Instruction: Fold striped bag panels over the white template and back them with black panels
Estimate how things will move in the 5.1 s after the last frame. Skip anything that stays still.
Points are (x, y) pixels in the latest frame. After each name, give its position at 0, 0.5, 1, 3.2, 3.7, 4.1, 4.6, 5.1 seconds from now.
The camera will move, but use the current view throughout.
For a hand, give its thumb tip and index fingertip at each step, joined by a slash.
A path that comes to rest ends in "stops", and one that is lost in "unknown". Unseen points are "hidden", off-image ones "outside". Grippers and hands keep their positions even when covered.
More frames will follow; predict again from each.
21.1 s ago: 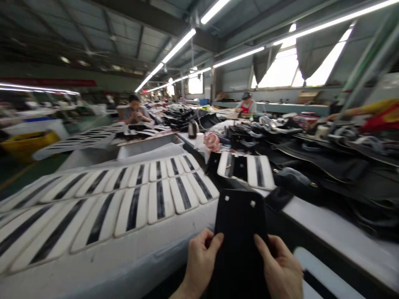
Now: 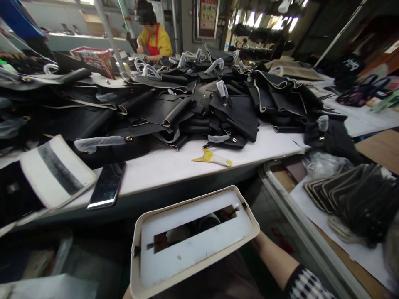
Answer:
white slotted template: (195, 235) (188, 231) (193, 233) (184, 223) (148, 218) hidden hidden hidden
white striped panel with black backing: (57, 170) (57, 170) (57, 170) (57, 170) (57, 170) (59, 169) (49, 166) (3, 154)
right hand: (229, 204)/(226, 209) (248, 199)/(233, 212) (248, 208)/(252, 220) unknown

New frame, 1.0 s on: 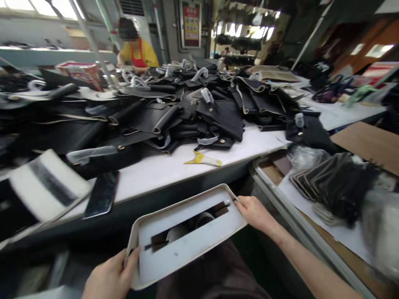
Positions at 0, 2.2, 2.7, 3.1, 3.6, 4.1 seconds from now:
white slotted template: (187, 231) (177, 222) (141, 221) hidden hidden hidden
white striped panel with black backing: (50, 184) (50, 184) (50, 184) (47, 184) (38, 181) outside
left hand: (135, 253)/(131, 273) (140, 252)/(136, 269) (22, 237)/(19, 236) (23, 194)/(26, 196) outside/(15, 198) outside

